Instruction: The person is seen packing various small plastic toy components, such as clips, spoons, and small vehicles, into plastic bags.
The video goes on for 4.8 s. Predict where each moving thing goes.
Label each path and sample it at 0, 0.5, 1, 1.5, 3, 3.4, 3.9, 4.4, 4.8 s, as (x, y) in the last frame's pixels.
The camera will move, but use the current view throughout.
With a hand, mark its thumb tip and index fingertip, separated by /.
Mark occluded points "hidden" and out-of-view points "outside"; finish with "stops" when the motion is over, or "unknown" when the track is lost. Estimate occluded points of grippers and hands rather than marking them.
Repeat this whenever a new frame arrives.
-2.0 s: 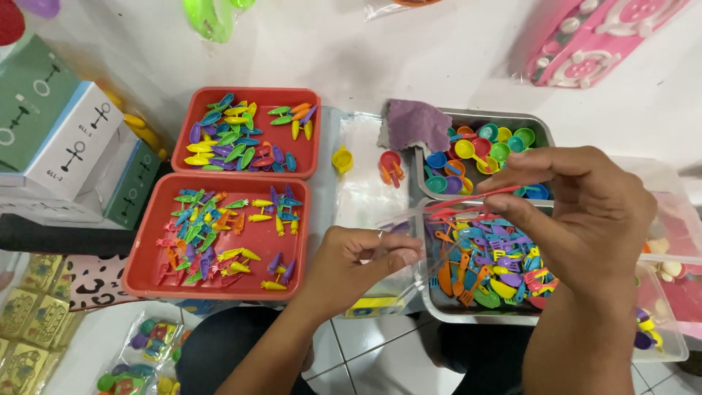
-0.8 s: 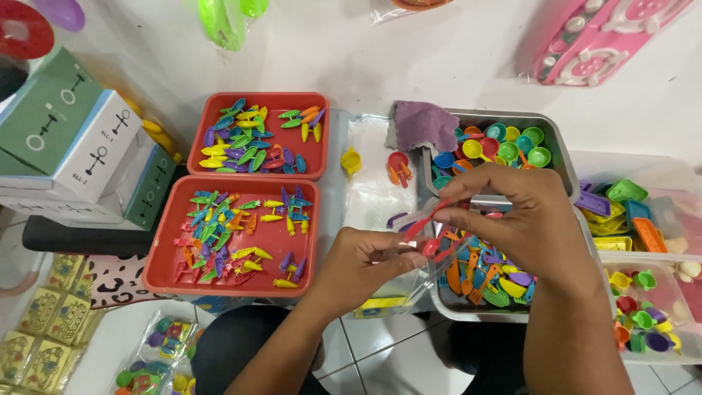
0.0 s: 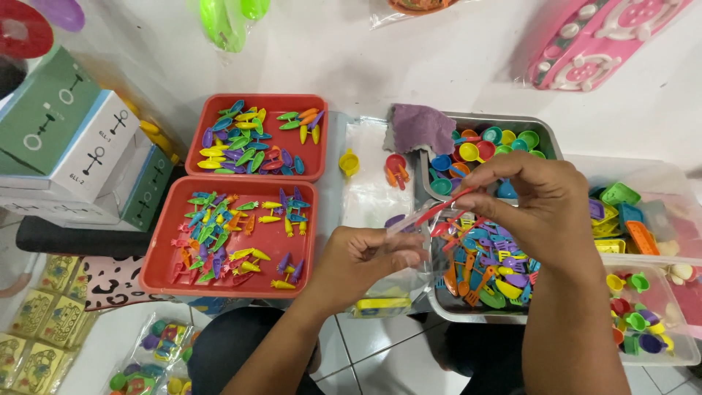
clear plastic bag: (415, 258) (414, 254) (409, 254) (400, 246) (423, 198) (426, 203) (420, 194) (408, 188) (405, 193)
red toy utensil set: (442, 216) (434, 222) (416, 235) (398, 221) (419, 209) (418, 218) (418, 204) (404, 199) (391, 204)
yellow toy stove: (383, 305) (384, 306) (384, 304) (380, 305) (393, 263) (396, 269) (390, 265) (384, 260) (381, 250)
left hand: (412, 259)/(420, 244) (407, 262)/(414, 230) (409, 260)/(415, 229) (394, 238)/(401, 217) (405, 245)/(412, 241) (405, 252)/(403, 248) (408, 238)/(407, 225) (398, 223)/(394, 217) (389, 222)/(392, 212)
right hand: (462, 204)/(473, 184) (453, 207)/(460, 185) (416, 231)/(419, 208) (427, 228)/(425, 175) (447, 212)/(440, 183) (422, 229)/(407, 187) (417, 209)/(417, 190) (435, 201)/(435, 163) (427, 199)/(426, 179)

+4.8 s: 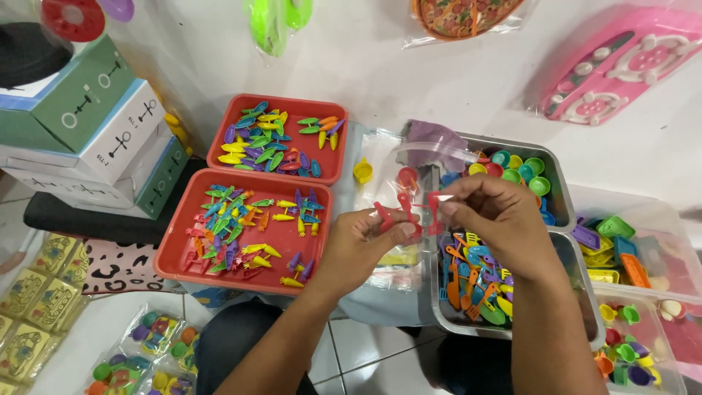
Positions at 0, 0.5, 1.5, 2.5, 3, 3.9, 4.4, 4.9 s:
clear plastic bag: (426, 206) (424, 209) (430, 208) (440, 209) (446, 204) (460, 194) (475, 192) (475, 193)
red toy utensil set: (410, 216) (414, 221) (407, 227) (411, 237) (424, 226) (417, 229) (434, 228) (443, 226)
yellow toy stove: (397, 259) (397, 271) (401, 266) (395, 266) (400, 260) (402, 253) (411, 253) (424, 276)
left hand: (408, 233)/(411, 224) (404, 240)/(414, 236) (412, 241)/(419, 231) (401, 221)/(417, 214) (408, 228)/(409, 206) (402, 217)/(406, 207) (410, 266)/(408, 238) (421, 280)/(428, 260)
right hand: (445, 215)/(446, 195) (444, 218)/(438, 204) (434, 227)/(433, 199) (456, 216)/(453, 208) (447, 219)/(447, 204) (442, 221)/(448, 200) (460, 223)/(457, 210) (465, 206)/(469, 193)

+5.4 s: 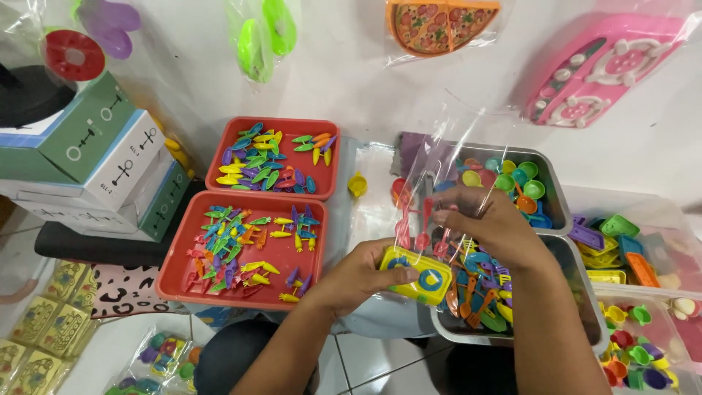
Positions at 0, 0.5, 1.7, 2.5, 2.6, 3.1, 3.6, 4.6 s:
clear plastic bag: (448, 197) (449, 193) (462, 195) (462, 181) (462, 183) (464, 187) (466, 186) (491, 167)
yellow toy stove: (417, 275) (421, 265) (420, 264) (419, 262) (419, 260) (421, 263) (423, 263) (425, 255)
left hand: (413, 276)/(418, 261) (415, 280)/(421, 257) (413, 266)/(420, 259) (410, 263)/(417, 249) (411, 263)/(418, 250) (414, 267)/(419, 235) (417, 274)/(422, 230) (416, 264)/(425, 230)
right hand: (438, 218)/(433, 209) (435, 200)/(442, 198) (418, 212)/(429, 208) (453, 200)/(452, 192) (447, 207)/(449, 197) (453, 211)/(448, 197) (445, 218)/(442, 207) (466, 206)/(463, 189)

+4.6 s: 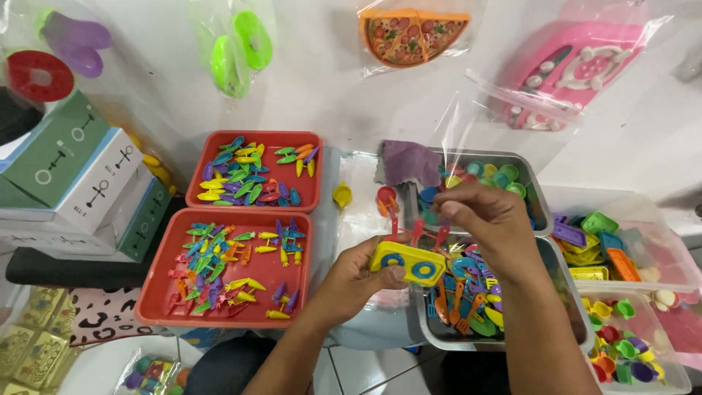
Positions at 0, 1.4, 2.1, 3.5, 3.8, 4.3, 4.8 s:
clear plastic bag: (466, 176) (447, 189) (416, 151) (349, 243) stops
red toy utensil set: (418, 234) (404, 235) hidden (351, 279) (352, 282) (345, 277) (343, 276)
yellow toy stove: (408, 264) (400, 260) (386, 240) (353, 300) (353, 305) (347, 299) (345, 297)
left hand: (399, 274)/(408, 240) (396, 279)/(397, 253) (389, 263)/(382, 231) (344, 218)/(349, 206) (341, 215)/(347, 202) (331, 211)/(339, 197) (338, 211)/(347, 200)
right hand: (445, 215)/(440, 199) (408, 245)/(406, 230) (404, 244)/(396, 218) (417, 238)/(409, 208) (405, 217)/(401, 201) (390, 218)/(382, 209) (392, 253)/(390, 241)

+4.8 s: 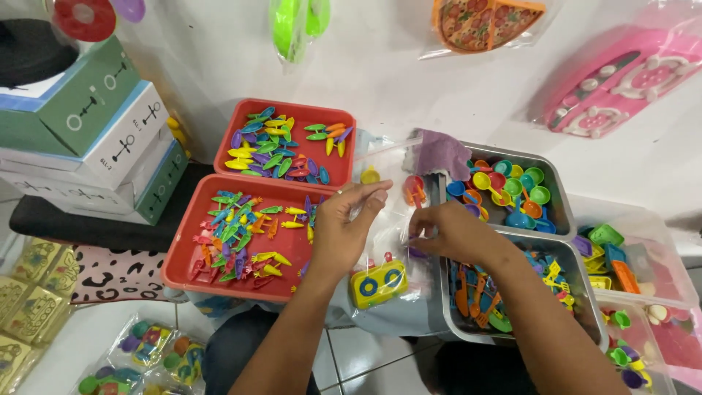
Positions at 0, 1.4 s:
clear plastic bag: (386, 225) (412, 242)
red toy utensil set: (380, 262) (407, 274)
yellow toy stove: (380, 284) (404, 295)
purple toy eggplant pair: (418, 250) (468, 215)
left hand: (382, 196)/(391, 186) (418, 229)/(420, 217)
right hand: (418, 246)/(415, 234) (477, 230)/(485, 209)

